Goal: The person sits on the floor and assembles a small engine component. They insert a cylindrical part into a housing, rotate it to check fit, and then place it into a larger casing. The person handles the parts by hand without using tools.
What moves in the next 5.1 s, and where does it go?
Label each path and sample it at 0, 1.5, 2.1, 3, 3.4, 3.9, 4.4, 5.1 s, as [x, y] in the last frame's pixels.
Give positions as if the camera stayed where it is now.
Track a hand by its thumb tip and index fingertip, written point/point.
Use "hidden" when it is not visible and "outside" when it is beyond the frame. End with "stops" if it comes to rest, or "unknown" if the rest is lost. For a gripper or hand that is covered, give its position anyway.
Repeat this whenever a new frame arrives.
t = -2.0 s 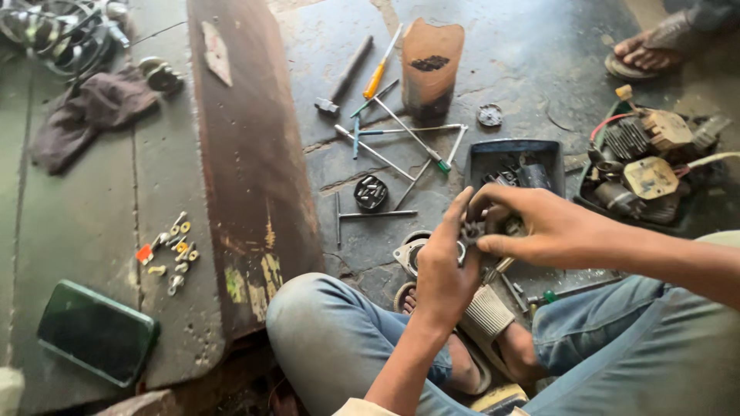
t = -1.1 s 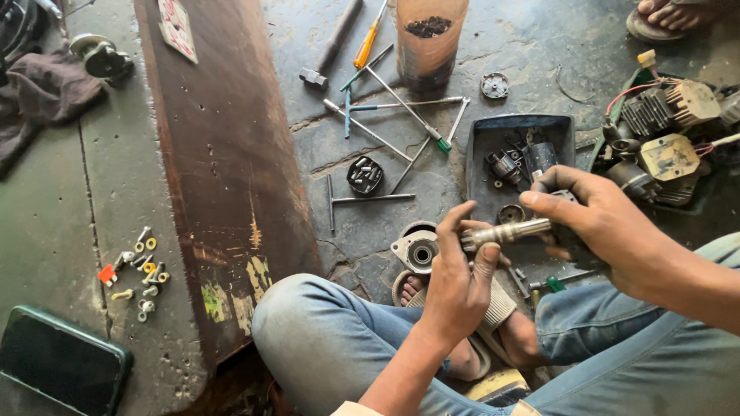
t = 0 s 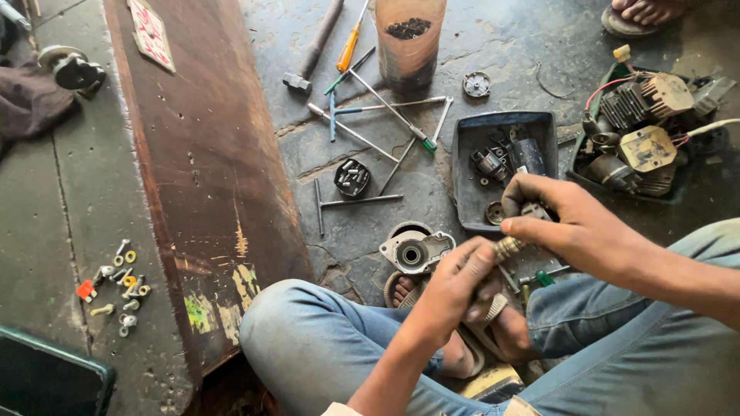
starter motor assembly with geared shaft: [526, 231] [537, 226] [534, 229] [537, 227] [537, 228] [533, 230] [537, 231] [542, 225]
left hand: [494, 255]/[490, 257] [490, 259]/[479, 232] [492, 259]/[488, 252] [505, 268]/[477, 231] [485, 259]/[480, 258] [462, 243]/[491, 283] [473, 251]/[493, 277] [484, 257]/[484, 251]
right hand: [505, 226]/[509, 220] [519, 208]/[517, 205] [510, 219]/[511, 214] [517, 209]/[516, 208] [515, 214]/[514, 209] [509, 218]/[508, 213] [513, 218]/[512, 214] [521, 207]/[523, 205]

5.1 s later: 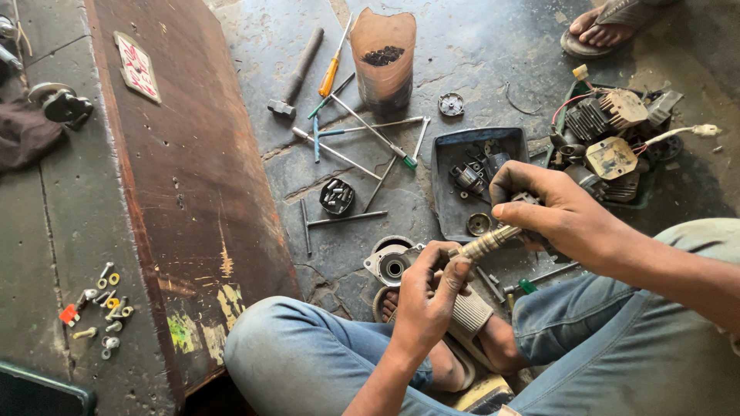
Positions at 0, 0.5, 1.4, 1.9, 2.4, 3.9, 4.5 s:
left hand: [466, 261]/[466, 256] [470, 262]/[464, 252] [458, 257]/[478, 270] [470, 264]/[470, 267] [484, 268]/[460, 247] [469, 257]/[464, 272] [482, 275]/[455, 260]
right hand: [496, 212]/[498, 211] [497, 211]/[499, 210] [491, 225]/[491, 216] [493, 227]/[493, 216] [492, 220]/[494, 213] [491, 224]/[489, 221] [494, 217]/[493, 215]

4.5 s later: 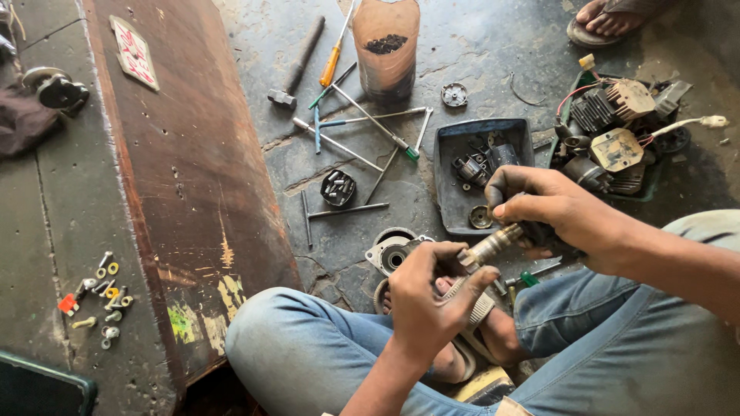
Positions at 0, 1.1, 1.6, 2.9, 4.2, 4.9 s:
starter motor assembly with geared shaft: [518, 232] [517, 230] [519, 230] [527, 219] [502, 223] [502, 227]
left hand: [487, 271]/[460, 257] [485, 269]/[460, 252] [492, 270]/[462, 246] [474, 260]/[456, 242] [438, 249]/[446, 228] [448, 260]/[460, 239]
right hand: [500, 213]/[498, 211] [493, 212]/[492, 210] [498, 210]/[502, 211] [509, 201]/[509, 200] [488, 200]/[490, 201] [487, 208]/[487, 211]

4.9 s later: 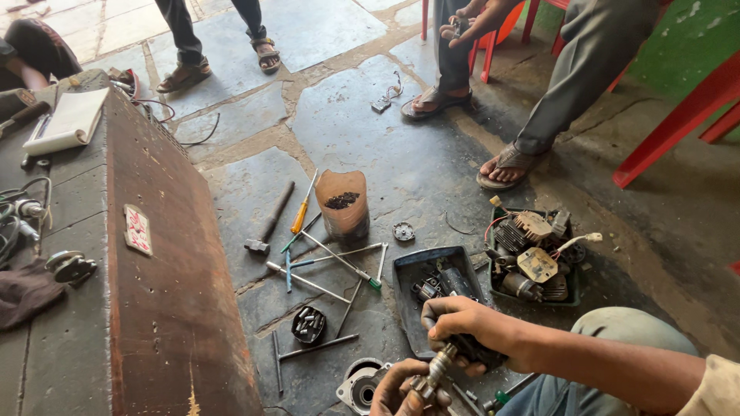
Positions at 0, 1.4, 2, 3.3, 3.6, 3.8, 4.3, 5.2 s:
starter motor assembly with geared shaft: [453, 348] [453, 350] [448, 341] [440, 372] [436, 380] [434, 381] [420, 366] [432, 370]
left hand: [415, 388]/[425, 366] [414, 387]/[427, 360] [404, 359]/[419, 341] [443, 366]/[434, 352] [438, 367]/[428, 353] [431, 364]/[424, 357] [388, 359]/[407, 356] [410, 361]/[418, 356]
right hand: [433, 333]/[435, 335] [430, 334]/[435, 337] [429, 318]/[434, 326] [413, 353]/[415, 330] [412, 358]/[416, 349] [413, 352]/[409, 340] [442, 225]/[444, 212] [493, 181]/[477, 178]

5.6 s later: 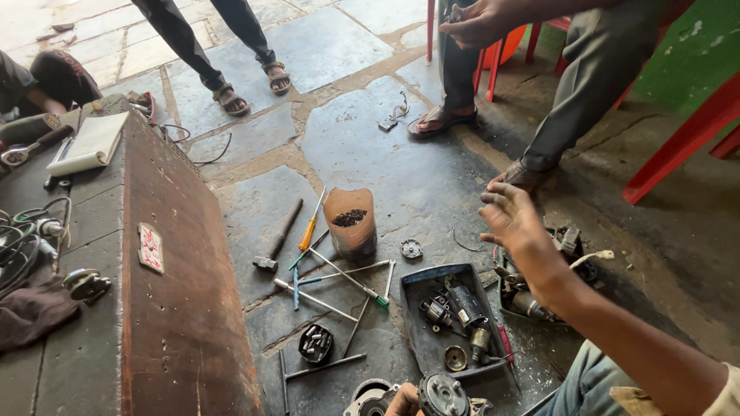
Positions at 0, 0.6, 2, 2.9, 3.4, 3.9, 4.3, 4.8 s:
starter motor assembly with geared shaft: [445, 398] [441, 397] hidden [436, 384] [438, 395] [447, 367] [445, 366] [441, 367]
left hand: [420, 385]/[424, 378] [426, 388]/[425, 379] [436, 386]/[423, 373] [439, 394]/[418, 378] [447, 395]/[417, 377] [435, 402]/[407, 380] [421, 397]/[417, 388] [430, 405]/[417, 384]
right hand: [488, 209]/[489, 186] [426, 375]/[405, 349] [427, 402]/[394, 376] [417, 407]/[418, 371] [421, 380]/[423, 369] [427, 340]/[432, 352] [428, 348]/[433, 350] [427, 351]/[431, 345]

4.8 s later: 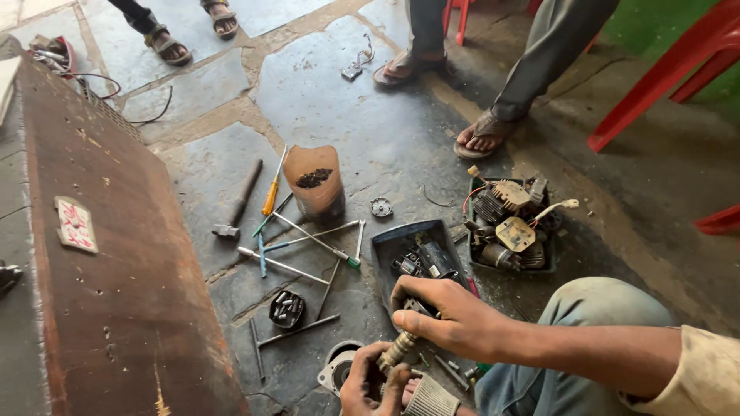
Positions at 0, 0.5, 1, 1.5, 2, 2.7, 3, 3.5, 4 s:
left hand: [403, 365]/[390, 346] [385, 363]/[407, 366] [373, 351]/[411, 367] [398, 365]/[369, 332] [382, 359]/[397, 350] [402, 353]/[377, 332] [401, 358]/[378, 343] [393, 354]/[392, 344] [405, 358]/[382, 335]
right hand: [398, 319]/[403, 312] [398, 321]/[404, 317] [399, 323]/[403, 314] [400, 310]/[402, 296] [399, 312]/[404, 310] [398, 315]/[396, 284] [399, 321]/[395, 305] [403, 315]/[386, 295] [398, 313]/[386, 292]

